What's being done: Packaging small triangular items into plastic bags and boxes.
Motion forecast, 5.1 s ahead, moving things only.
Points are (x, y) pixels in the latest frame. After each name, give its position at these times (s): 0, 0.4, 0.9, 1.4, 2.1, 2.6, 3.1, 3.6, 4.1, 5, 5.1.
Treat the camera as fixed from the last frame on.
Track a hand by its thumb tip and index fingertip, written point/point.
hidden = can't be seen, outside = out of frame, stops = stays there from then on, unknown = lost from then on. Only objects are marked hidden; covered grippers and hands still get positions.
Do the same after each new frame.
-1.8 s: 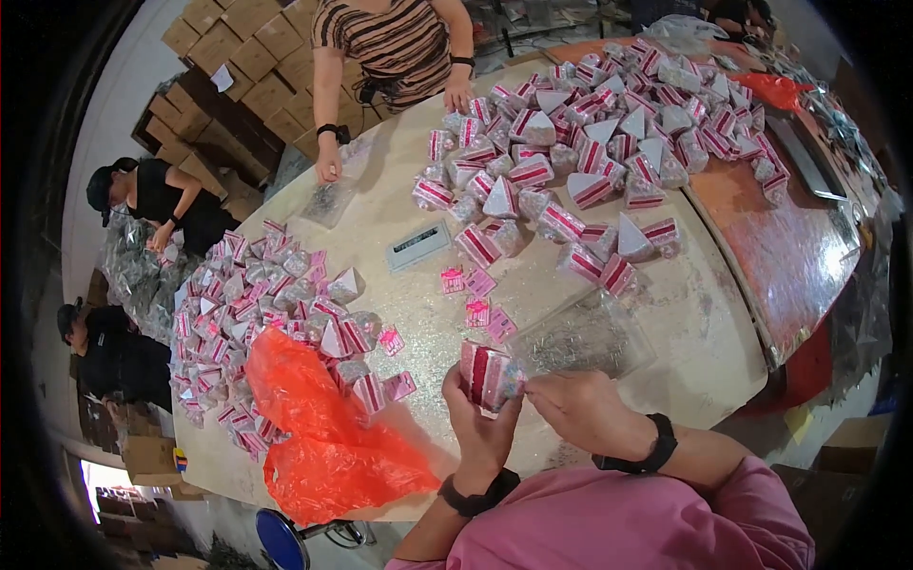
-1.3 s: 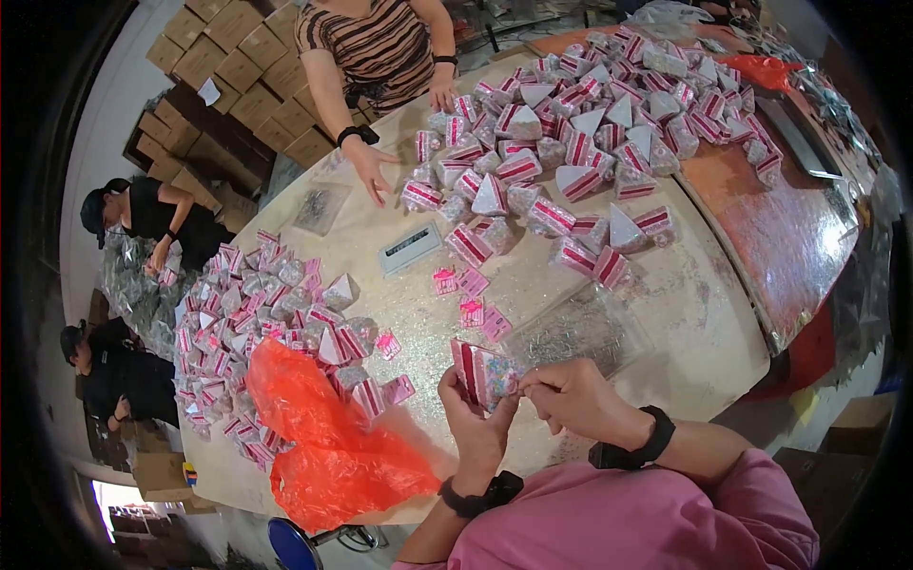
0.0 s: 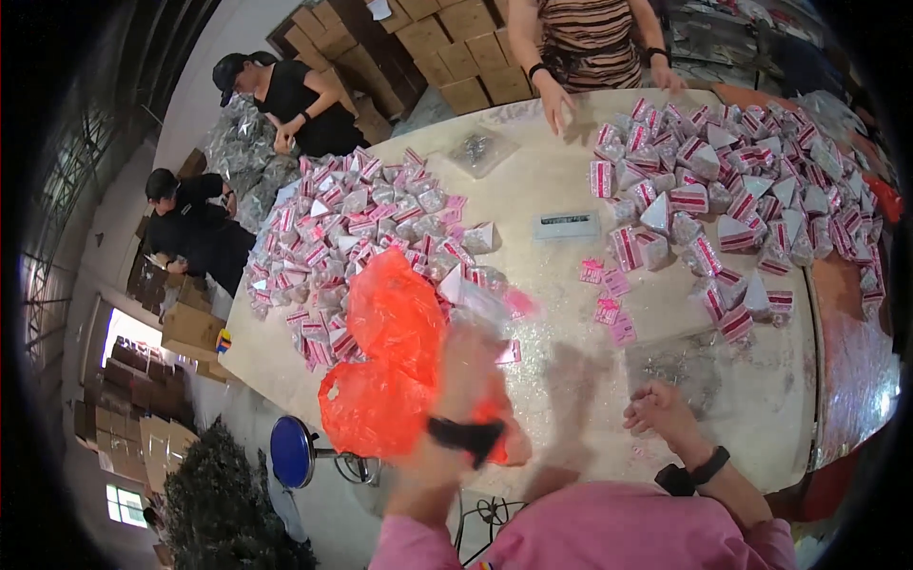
red plastic bag: (392, 363) (408, 387) (491, 284) (861, 274) hidden hidden hidden hidden hidden hidden hidden
pink paper tag: (608, 309) (608, 309) (608, 309) (608, 309) (608, 309) (608, 309) (608, 309) (608, 309) (605, 310) (612, 344) (612, 350)
left hand: (493, 361)/(486, 346) (397, 413)/(391, 395) (557, 402)/(546, 374) (622, 425)/(632, 406) (608, 433)/(611, 419) (627, 427)/(628, 413) (611, 403)/(601, 388) (592, 366)/(586, 354) (599, 320)/(586, 314) (599, 340)/(597, 345) (599, 348)/(596, 355)
right hand: (633, 404)/(631, 400) (618, 421)/(615, 420) (576, 403)/(566, 372) (882, 320)/(873, 299) (868, 363)/(876, 364) (873, 394)/(879, 387) (820, 365)/(825, 351) (660, 403)/(660, 395) (671, 395)/(670, 396) (681, 393)/(678, 387) (680, 388)/(677, 382)

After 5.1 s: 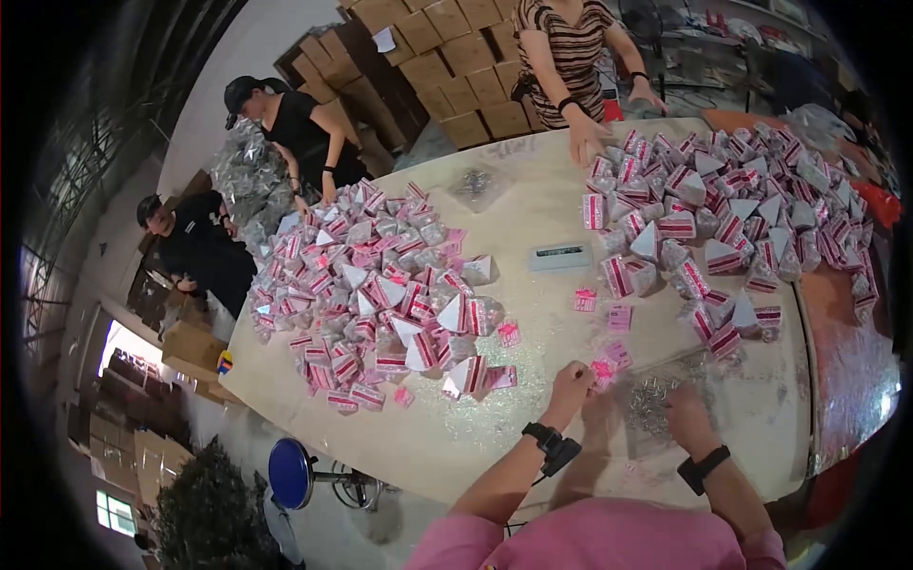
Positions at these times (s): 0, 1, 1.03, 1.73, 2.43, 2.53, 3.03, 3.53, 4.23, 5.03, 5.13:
pink paper tag: (605, 370) (616, 402) (616, 402) (615, 410) (643, 408) (646, 407) (652, 410) (650, 414) (664, 414) (678, 440) (667, 411)
left hand: (593, 370)/(591, 377) (589, 398)/(591, 404) (590, 398)/(591, 405) (592, 401)/(597, 405) (608, 400)/(608, 403) (610, 400)/(611, 402) (615, 401)/(618, 405) (614, 404)/(617, 409) (630, 412)/(627, 409) (622, 442)/(620, 439) (617, 445)/(615, 443)
right hand: (673, 406)/(670, 400) (669, 409)/(669, 407) (668, 410)/(668, 406) (670, 404)/(670, 400) (674, 404)/(672, 395) (670, 401)/(670, 396) (652, 406)/(654, 408) (648, 407)/(651, 408) (640, 404)/(641, 410) (649, 416)/(652, 412) (689, 385)/(705, 365)

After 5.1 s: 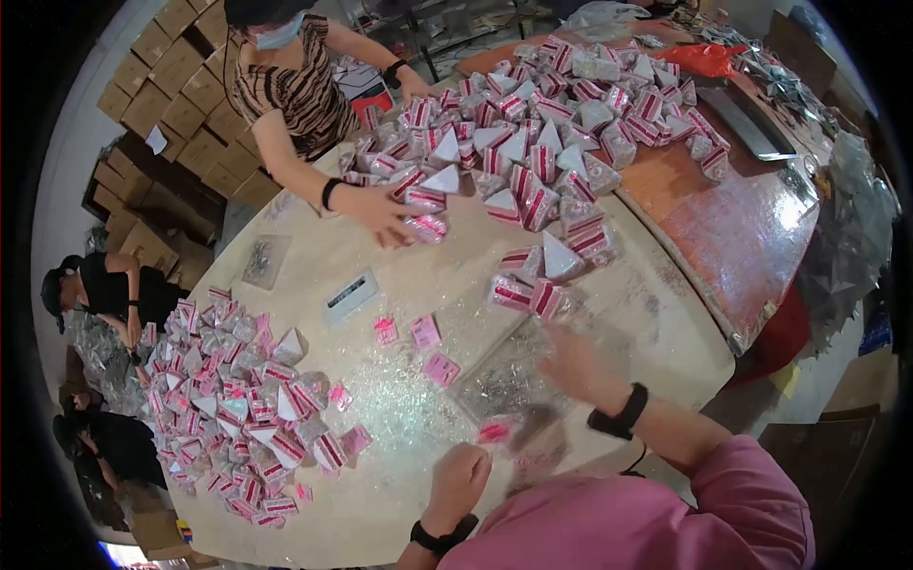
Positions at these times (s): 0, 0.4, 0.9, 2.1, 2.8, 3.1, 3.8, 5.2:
heap of wrapped cake slice ornaments: (542, 142) (523, 132) (506, 121) (520, 114) (560, 114) (568, 109) (556, 111) (529, 109)
left hand: (487, 460)/(484, 459) (489, 468)/(487, 471) (484, 460)/(483, 465) (472, 461)/(473, 468) (568, 426)/(570, 442) (595, 399)/(596, 418) (601, 402)/(604, 417) (602, 396)/(608, 408)
right hand: (531, 365)/(539, 335) (503, 250)/(521, 221) (581, 235)/(595, 197) (536, 189)/(542, 152) (711, 154)/(718, 149) (677, 130)/(685, 121) (565, 108)/(590, 98) (587, 122)/(597, 107)

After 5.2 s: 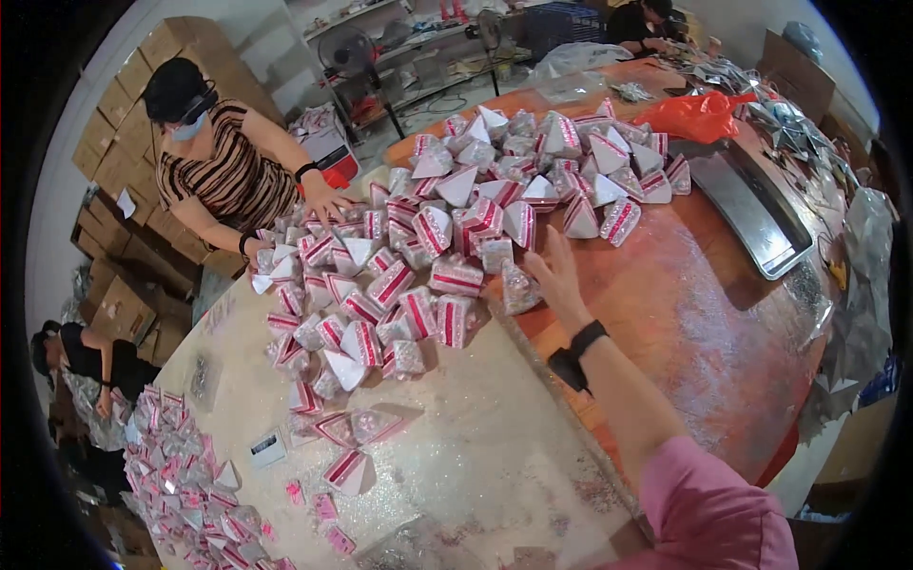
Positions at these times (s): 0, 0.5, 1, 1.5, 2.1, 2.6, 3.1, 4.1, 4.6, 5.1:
heap of wrapped cake slice ornaments: (449, 235) (470, 220) (453, 245) (448, 240) (347, 327) (375, 305) stops
wrapped pink-striped cake slice ornament: hidden hidden hidden hidden hidden hidden (316, 442) (316, 442) (308, 406) (300, 420)
wrapped pink-striped cake slice ornament: hidden hidden hidden hidden hidden hidden (359, 453) (359, 453) (319, 419) (342, 449)
left hand: outside outside outside outside outside outside outside (318, 533)/(315, 520) (342, 419)/(338, 373) (344, 442)/(348, 416)
right hand: (522, 258)/(540, 229) (528, 214)/(529, 205) (633, 180)/(648, 168) (517, 209)/(527, 186) (347, 436)/(323, 433) outside outside outside outside outside

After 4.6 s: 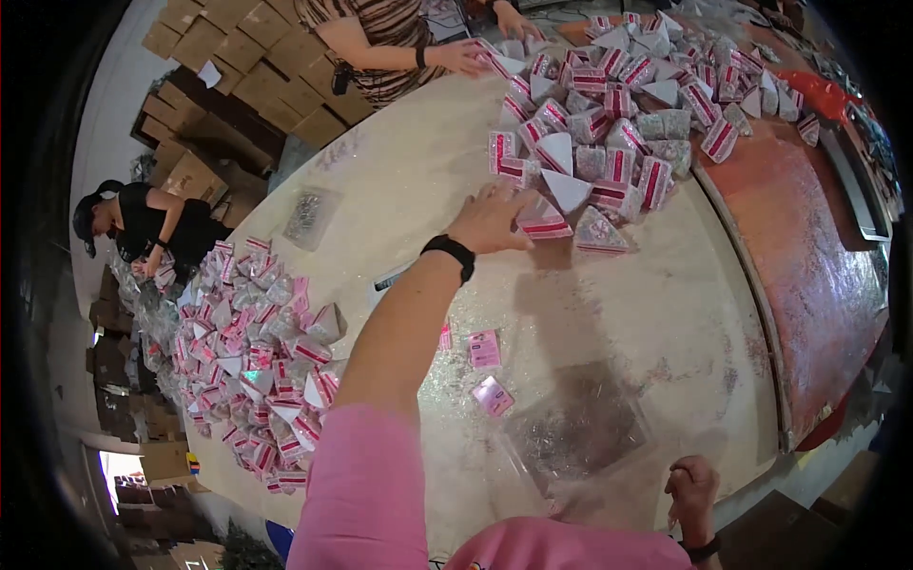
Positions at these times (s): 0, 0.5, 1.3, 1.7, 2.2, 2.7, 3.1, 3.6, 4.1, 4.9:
wrapped pink-striped cake slice ornament: (499, 217) (478, 237) (469, 283) (457, 311) stops
wrapped pink-striped cake slice ornament: (542, 218) (540, 267) (466, 337) stops
wrapped pink-striped cake slice ornament: hidden hidden hidden (603, 224) (584, 171) (502, 340) stops
wrapped pink-striped cake slice ornament: hidden hidden hidden (618, 191) (623, 172) (620, 170) (621, 192) (512, 263) (505, 294) (543, 303)
left hand: (524, 243)/(532, 191) (515, 274)/(531, 242) (504, 288)/(503, 259) (601, 260)/(613, 229) (622, 227)/(630, 179) (603, 215)/(613, 181) (621, 206)/(636, 167) (517, 269)/(520, 232) (512, 331)/(513, 272) (569, 331)/(576, 292)
right hand: (675, 473)/(672, 471) (652, 458)/(650, 456) (643, 453)/(642, 448) (642, 453)/(642, 449) (647, 446)/(647, 443) (654, 445)/(655, 438) (668, 455)/(668, 448) (658, 441)/(660, 433) (642, 464)/(645, 457) (642, 481)/(644, 475)

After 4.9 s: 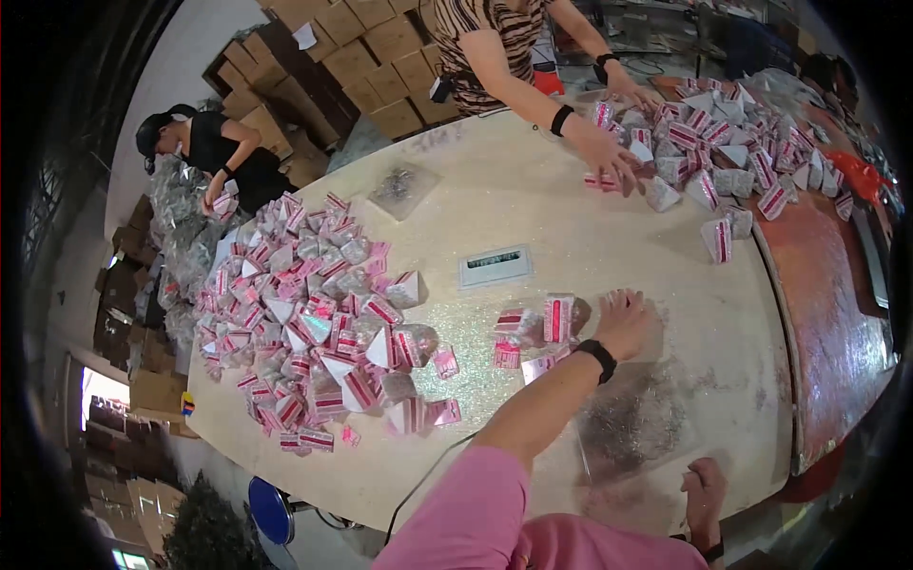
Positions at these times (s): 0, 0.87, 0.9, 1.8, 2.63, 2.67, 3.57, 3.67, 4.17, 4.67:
wrapped pink-striped cake slice ornament: (518, 328) (516, 312) (510, 310) (534, 414) (541, 416) (541, 416) (529, 417) stops
wrapped pink-striped cake slice ornament: (625, 306) (608, 318) stops
left hand: (641, 336)/(652, 303) (520, 332)/(509, 301) (513, 331)/(501, 304) (520, 487)/(511, 442) (532, 496)/(517, 453) (533, 497)/(517, 453) (533, 494)/(513, 451) (533, 493)/(514, 451) (538, 485)/(535, 460) (543, 484)/(525, 454)
right hand: (688, 475)/(690, 469) (677, 477)/(678, 473) (677, 477)/(678, 473) (574, 510)/(575, 499) (575, 516)/(579, 513) (574, 516)/(579, 513) (570, 508)/(572, 500) (569, 508)/(572, 501) stops

